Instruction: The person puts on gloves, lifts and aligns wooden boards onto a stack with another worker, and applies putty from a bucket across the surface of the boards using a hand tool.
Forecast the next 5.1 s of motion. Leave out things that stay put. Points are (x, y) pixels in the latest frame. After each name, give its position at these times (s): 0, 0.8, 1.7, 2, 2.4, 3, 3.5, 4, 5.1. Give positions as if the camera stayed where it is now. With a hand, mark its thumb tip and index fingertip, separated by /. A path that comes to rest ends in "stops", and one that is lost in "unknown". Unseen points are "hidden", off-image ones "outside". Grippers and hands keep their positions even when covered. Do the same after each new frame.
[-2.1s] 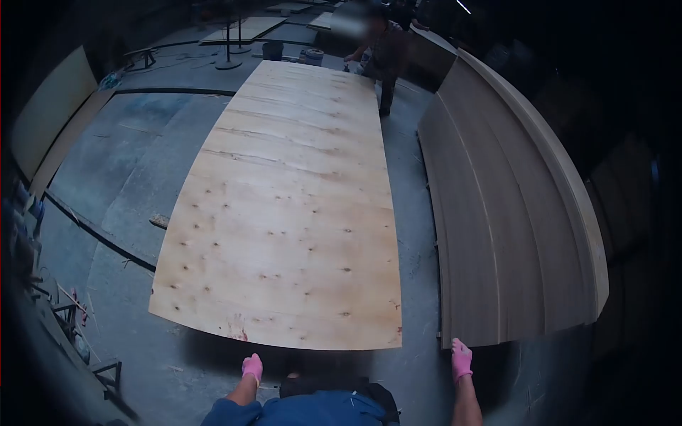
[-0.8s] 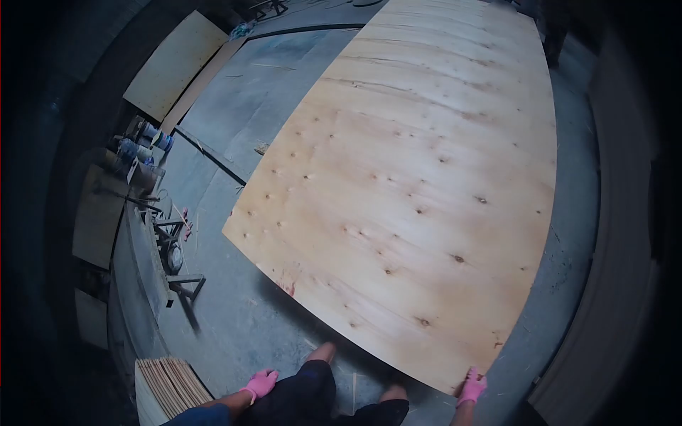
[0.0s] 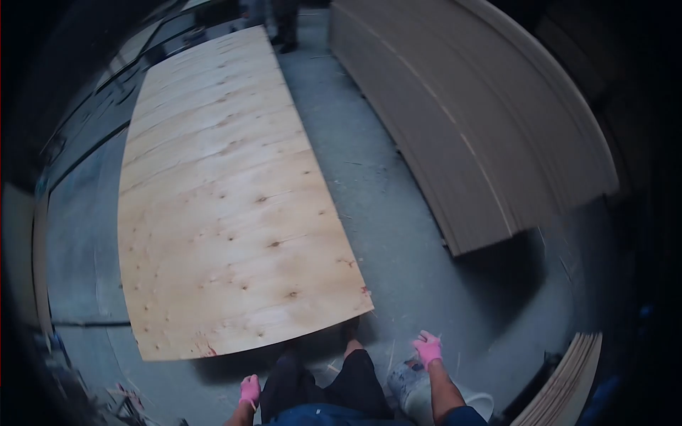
putty scraper with a lump of putty: hidden (457, 422) (458, 412) (444, 407) (467, 412) (487, 424) (529, 417) (649, 244) (612, 125)
left hand: (255, 378)/(255, 380) (420, 368)/(414, 371) (469, 412)/(462, 403) (470, 412)/(464, 405) (472, 411)/(466, 403) (501, 412)/(500, 409) (480, 395)/(481, 393) (541, 214)/(544, 207) (518, 24)/(512, 15)
right hand: (413, 343)/(418, 334) (457, 417)/(457, 418) (460, 409)/(457, 409) (448, 399)/(445, 400) (466, 413)/(467, 411) (489, 422)/(489, 417) (536, 401)/(535, 397) unknown

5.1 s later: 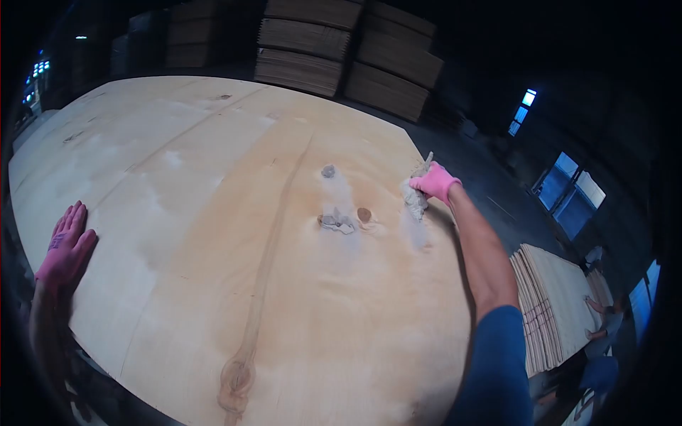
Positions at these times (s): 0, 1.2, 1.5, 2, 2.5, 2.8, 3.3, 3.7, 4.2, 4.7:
putty scraper with a lump of putty: (419, 179) (257, 119) (218, 148) (220, 211) (67, 346) (81, 200) (127, 225) (22, 225) (95, 97) (83, 117)
left hand: (89, 238)/(81, 208) (47, 191)/(49, 174) (48, 193)/(49, 175) (34, 190)/(37, 175) (32, 195)/(36, 177) (25, 191)/(30, 175) unknown
right hand: (414, 182)/(419, 179) (251, 121)/(258, 122) (205, 157)/(226, 154) (210, 223)/(234, 216) (60, 347)/(74, 343) (73, 198)/(92, 195) (115, 222)/(142, 217) (19, 217)/(28, 218) (93, 95)/(97, 96) (77, 122)/(87, 117)

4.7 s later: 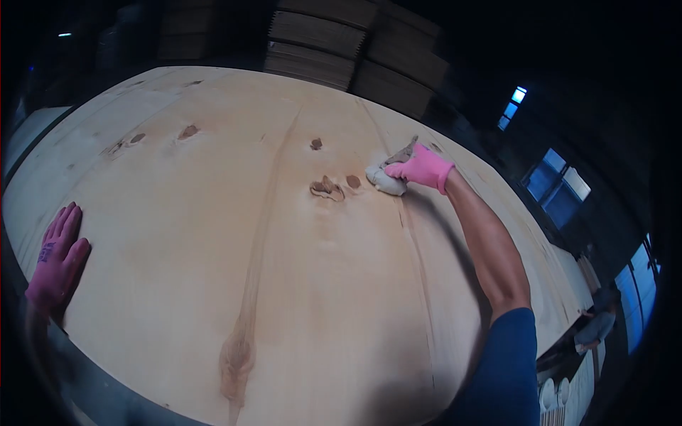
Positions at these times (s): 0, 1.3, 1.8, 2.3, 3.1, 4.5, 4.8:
putty scraper with a lump of putty: (394, 164) (315, 244) (323, 166) (119, 120) (66, 172) (77, 169) (21, 253)
left hand: (79, 249)/(73, 213) (35, 226)/(41, 196) (34, 209)/(38, 184) (16, 197)/(22, 176) unknown
right hand: (389, 172)/(399, 167) (321, 240)/(327, 229) (308, 169)/(335, 169) (117, 105)/(125, 110) (60, 175)/(72, 173) (70, 175)/(82, 171) unknown

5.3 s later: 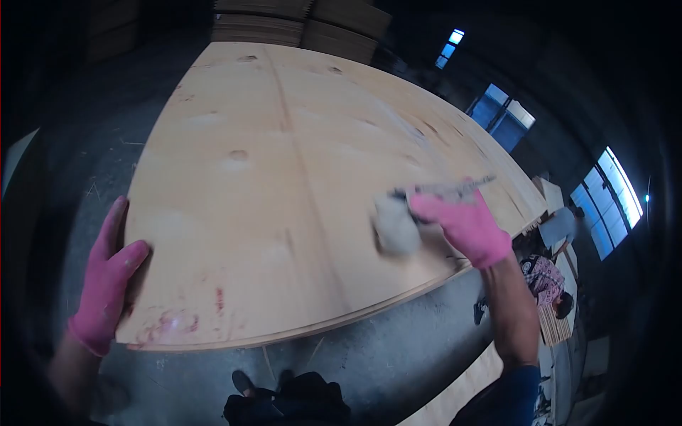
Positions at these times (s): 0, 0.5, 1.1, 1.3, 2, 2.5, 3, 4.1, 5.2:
putty scraper with a lump of putty: (410, 200) (327, 265) (359, 200) (362, 193) (280, 139) (85, 156) (152, 146) (260, 46) (211, 36)
left hand: (141, 247)/(138, 205) (109, 294)/(120, 252) (121, 218)/(134, 174) (145, 207)/(143, 166) (132, 211)/(142, 182) (122, 171)/(127, 158) (104, 81)/(112, 76) (214, 51)/(216, 47) (279, 47)/(288, 45)
right hand: (418, 202)/(409, 199) (313, 278)/(327, 258) (356, 221)/(360, 176) (358, 209)/(364, 180) (275, 136)/(292, 138) (91, 143)/(96, 161) (144, 150)/(149, 148) (261, 41)/(267, 44) (210, 34)/(214, 36)

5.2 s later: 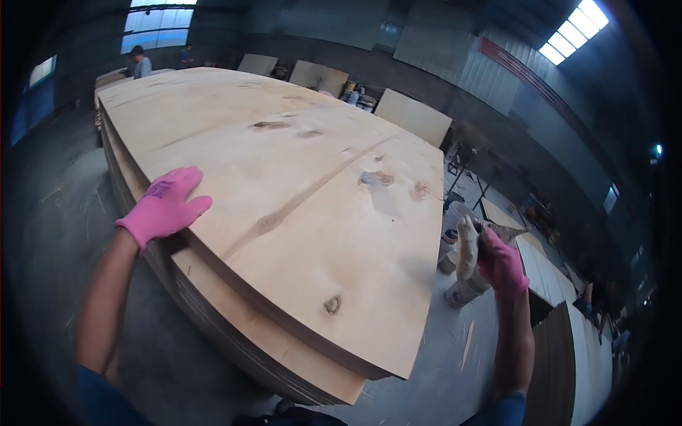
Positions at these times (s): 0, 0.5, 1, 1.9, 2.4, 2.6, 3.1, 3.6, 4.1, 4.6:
putty scraper with a lump of putty: (482, 234) (429, 187) (402, 185) (310, 230) (294, 118) (293, 139) (234, 170) (192, 158) (291, 103) (327, 127)
left hand: (205, 202)/(199, 173) (182, 159)/(182, 144) (183, 160)/(183, 145) (162, 145)/(175, 133) (149, 132)/(153, 122) (150, 132)/(153, 121) (147, 134)/(156, 120) (150, 138)/(164, 122) (151, 144)/(166, 126) (152, 144)/(168, 129)
right hand: (487, 233)/(475, 227) (435, 179)/(437, 179) (398, 183)/(404, 183) (302, 223)/(327, 220) (294, 110)/(300, 113) (289, 129)/(299, 132) (231, 172)/(237, 169) (189, 155)/(201, 157) (290, 96)/(295, 100) (325, 123)/(330, 127)

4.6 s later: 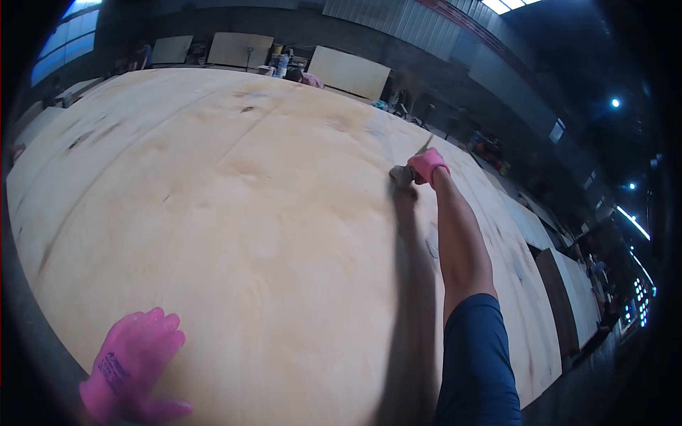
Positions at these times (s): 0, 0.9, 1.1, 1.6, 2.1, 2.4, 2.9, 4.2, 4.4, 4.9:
putty scraper with a lump of putty: (411, 166) (440, 310) (436, 325) outside (216, 307) (108, 363) (70, 143) (59, 203) (55, 218) (33, 258)
left hand: (194, 415)/(177, 345) (76, 284)/(76, 248) (73, 280)/(76, 245) (70, 296)/(75, 261) (31, 193)/(35, 180) (35, 196)/(37, 179) (24, 194)/(27, 175) stops
right hand: (409, 160)/(414, 164) (440, 317)/(440, 303) (434, 331)/(435, 317) outside (204, 311)/(226, 305) (102, 368)/(115, 360) (63, 135)/(76, 129) (55, 208)/(61, 201) (51, 221)/(57, 216) (30, 266)/(34, 255)

